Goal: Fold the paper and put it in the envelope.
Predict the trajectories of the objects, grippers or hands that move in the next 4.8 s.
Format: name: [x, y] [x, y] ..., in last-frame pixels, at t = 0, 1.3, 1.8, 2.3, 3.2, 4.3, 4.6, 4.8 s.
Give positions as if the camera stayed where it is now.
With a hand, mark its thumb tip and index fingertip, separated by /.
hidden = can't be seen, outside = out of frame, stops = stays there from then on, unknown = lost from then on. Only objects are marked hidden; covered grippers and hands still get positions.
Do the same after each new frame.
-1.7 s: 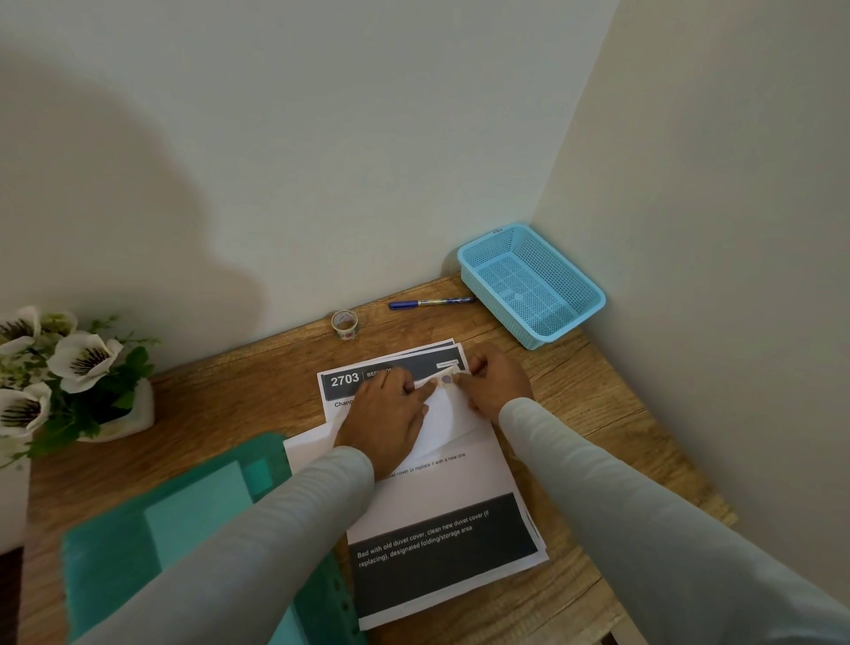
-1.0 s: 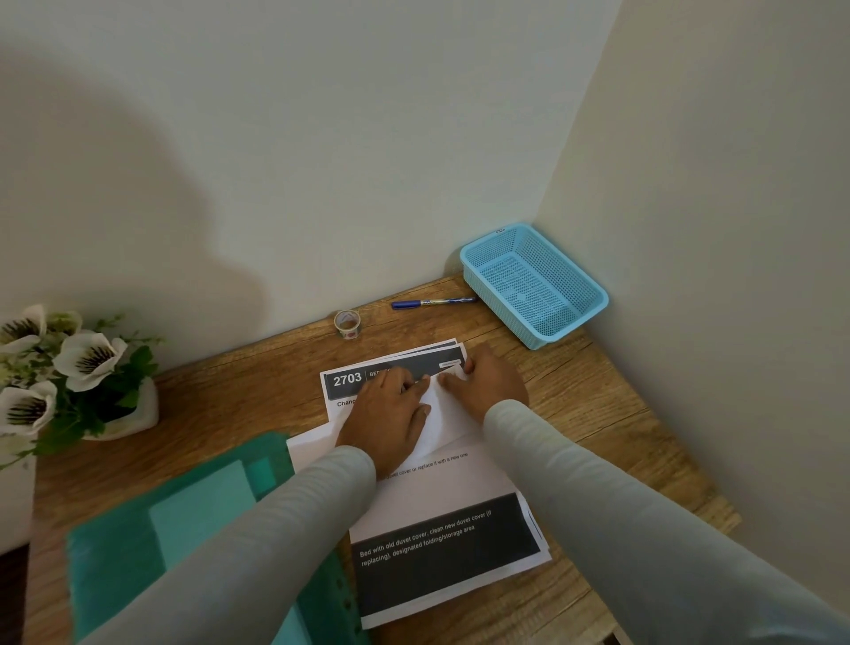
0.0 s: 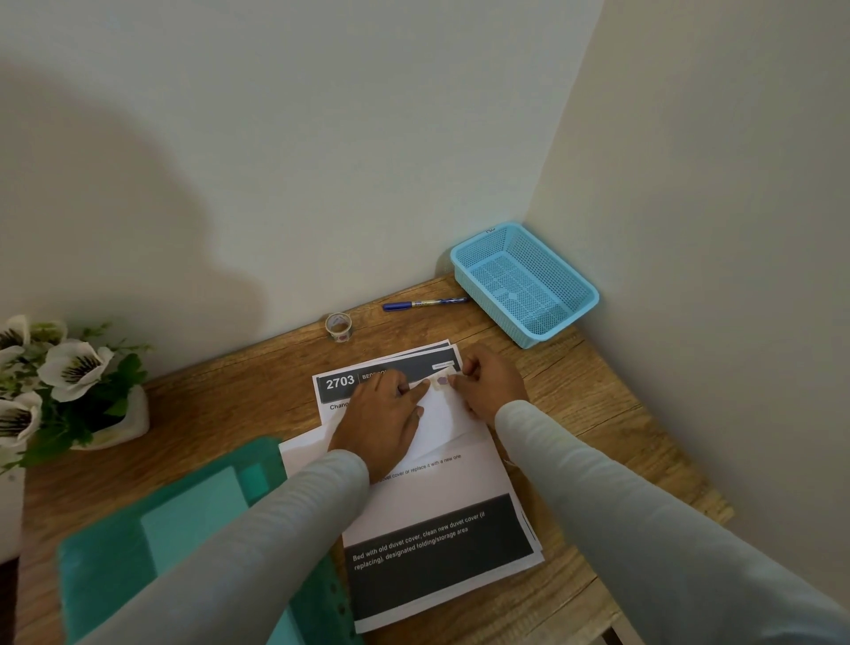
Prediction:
white envelope with stamp: [405, 436] [410, 436] [391, 436] [398, 437] [466, 368] [486, 359] [498, 355] [507, 352]
left hand: [418, 403]/[420, 376] [421, 403]/[419, 376] [399, 448]/[373, 379] [388, 415]/[390, 398] [376, 374]/[374, 352] [385, 363]/[382, 344] [396, 342]/[393, 339] [408, 331]/[402, 337]
right hand: [447, 377]/[466, 376] [439, 383]/[462, 373] [441, 405]/[458, 371] [463, 397]/[477, 358] [555, 337]/[549, 323] [584, 358]/[579, 366] [596, 361]/[593, 371] [607, 361]/[606, 371]

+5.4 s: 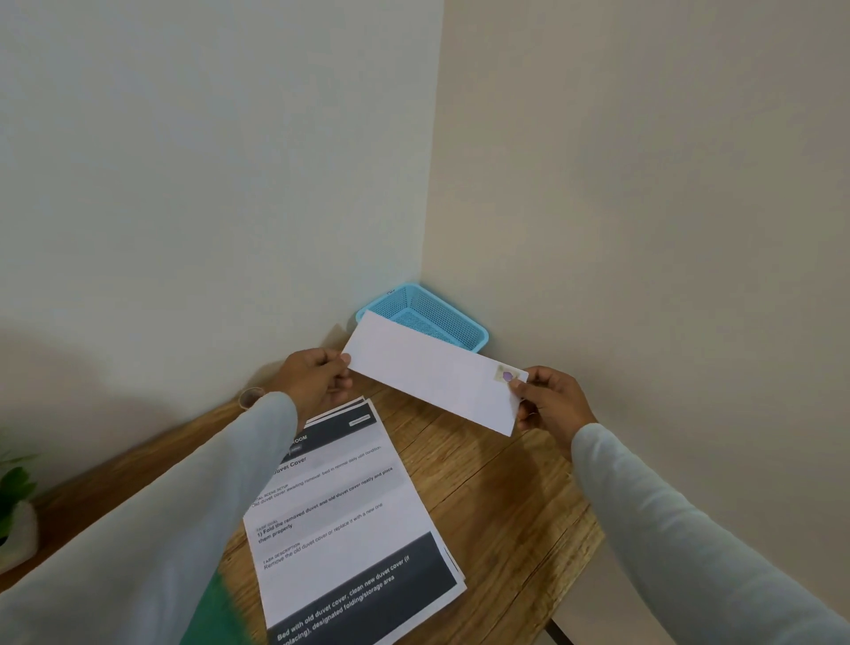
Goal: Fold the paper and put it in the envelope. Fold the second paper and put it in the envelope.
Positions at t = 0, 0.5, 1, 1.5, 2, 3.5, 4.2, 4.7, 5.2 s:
white envelope with stamp: [434, 372] [446, 352] stops
printed paper sheet numbered 2703: [337, 512] [337, 512] [337, 512] [337, 512] [337, 518] [316, 544] [332, 542] [330, 542] [335, 548]
left hand: [348, 359]/[348, 364] [364, 334]/[362, 338] [347, 367]/[349, 363] [283, 435]/[285, 428] outside [240, 631]/[244, 597] [257, 522]/[257, 497] [254, 502]/[259, 484] [246, 530]/[276, 515]
right hand: [510, 379]/[511, 387] [509, 361]/[510, 371] [498, 361]/[504, 357] [475, 417]/[483, 405] outside/[325, 610] outside outside [367, 511]/[393, 476] [388, 489]/[401, 466]

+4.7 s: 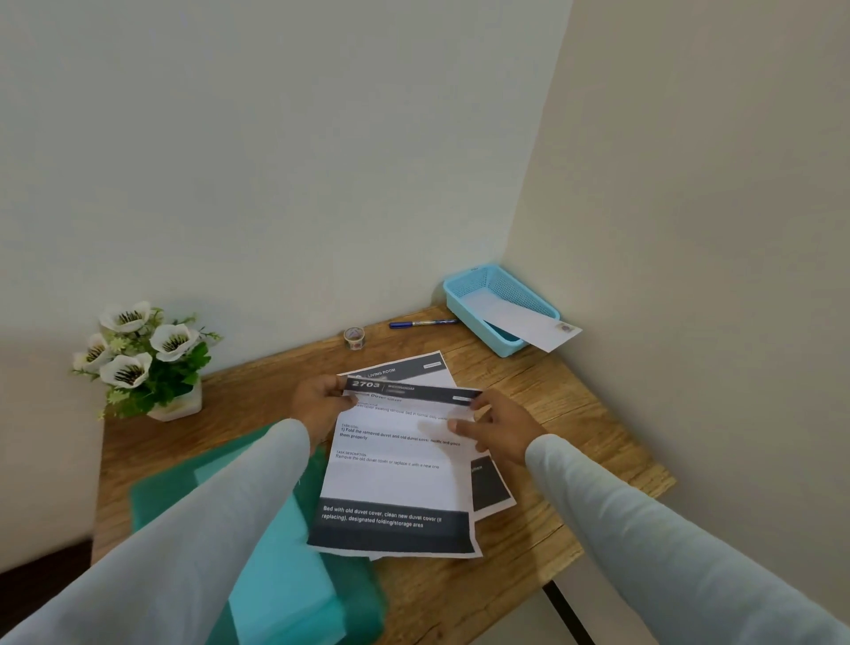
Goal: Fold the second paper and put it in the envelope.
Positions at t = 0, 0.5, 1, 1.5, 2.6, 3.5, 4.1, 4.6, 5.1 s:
printed paper sheet numbered 2703: [401, 459] [403, 466] [400, 480] [406, 480] [408, 479] [422, 433] [435, 442] [419, 447] [434, 448]
left hand: [355, 403]/[361, 391] [345, 425]/[370, 417] [390, 429]/[401, 397] [388, 444]/[369, 401] [395, 455]/[386, 401] [405, 385]/[413, 381] [428, 435]/[435, 408] [417, 434]/[403, 394] [424, 435]/[408, 393]
right hand: [445, 423]/[465, 407] [461, 415]/[472, 403] [407, 451]/[418, 408] [430, 455]/[456, 411] [449, 456]/[469, 410] [470, 398]/[463, 384] [444, 441]/[452, 406] [421, 441]/[440, 403] [464, 437]/[478, 401]

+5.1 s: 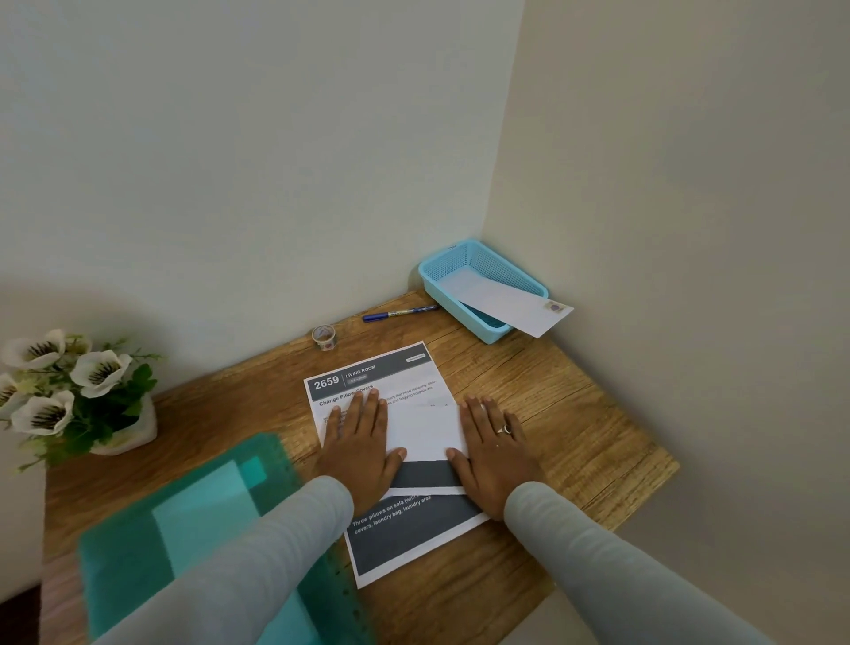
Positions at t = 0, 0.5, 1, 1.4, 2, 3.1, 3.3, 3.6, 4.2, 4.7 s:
printed paper sheet numbered 2703: [422, 447] [415, 447] [415, 446] [417, 445] [441, 414] [421, 427] [423, 425] [439, 427] [428, 430] [430, 427]
left hand: [408, 442]/[388, 395] [393, 443]/[377, 395] [388, 449]/[379, 393] [388, 449]/[381, 393] [394, 412]/[405, 398] [416, 432]/[397, 388] [416, 432]/[396, 388] [428, 430]/[410, 386] [395, 436]/[376, 393] [395, 445]/[380, 402]
right hand: [450, 443]/[465, 397] [447, 442]/[465, 400] [452, 457]/[451, 388] [467, 433]/[455, 395] [491, 410]/[483, 400] [419, 443]/[431, 398] [443, 438]/[458, 397] [481, 433]/[495, 394] [482, 434]/[495, 394] [464, 446]/[490, 392]

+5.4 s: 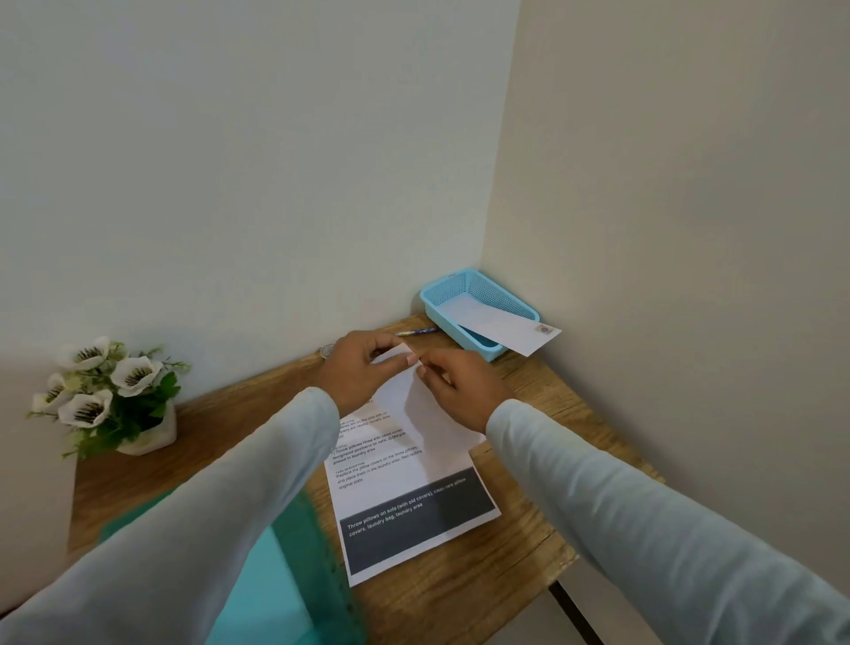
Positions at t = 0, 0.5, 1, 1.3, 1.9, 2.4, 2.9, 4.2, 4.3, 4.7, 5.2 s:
printed paper sheet numbered 2703: [425, 403] [383, 363] [409, 359] [401, 386] [420, 374] [396, 372] [392, 352] [430, 419] stops
left hand: [415, 354]/[418, 358] [362, 303]/[368, 311] [335, 337]/[338, 323] [413, 336]/[413, 331] [402, 329]/[403, 323] [363, 315]/[370, 320] [329, 321]/[336, 322] [375, 427]/[373, 423] [374, 426]/[376, 424] [370, 431]/[374, 417] [316, 472]/[324, 465]
right hand: [420, 366]/[415, 371] [424, 369]/[426, 388] [450, 326]/[450, 334] [415, 330]/[407, 330] [419, 335]/[417, 346] [444, 368]/[444, 380] [458, 381]/[456, 383] [494, 432]/[500, 427] [495, 432]/[501, 427] [495, 430]/[497, 425] [422, 471]/[425, 462]

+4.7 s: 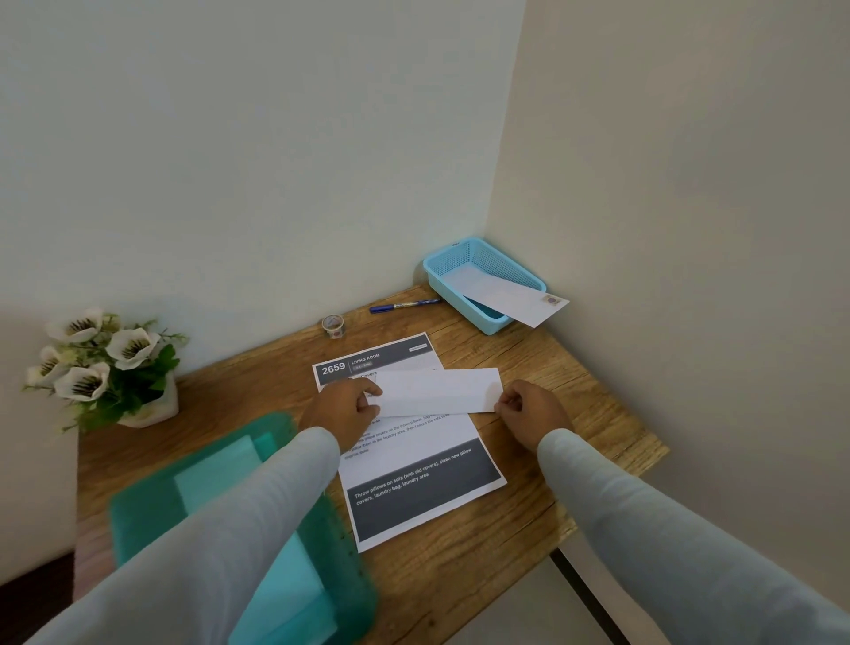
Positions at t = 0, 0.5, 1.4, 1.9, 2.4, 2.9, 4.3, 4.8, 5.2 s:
plain white envelope: hidden hidden [226, 567] [226, 567] [226, 567] [220, 566] outside [269, 621] [315, 489]
green translucent plastic folder: [242, 535] [242, 535] [199, 612] [199, 616] [194, 625] [188, 627] [182, 631] [174, 633] outside
left hand: [375, 404]/[379, 390] [323, 445]/[331, 438] outside/[265, 620] outside/[261, 635] outside/[255, 644] outside outside/[249, 588] outside/[244, 634] [253, 585]/[262, 523]
right hand: [501, 404]/[503, 398] [430, 444]/[433, 435] outside outside outside outside outside [286, 581]/[284, 540] [326, 469]/[338, 422]

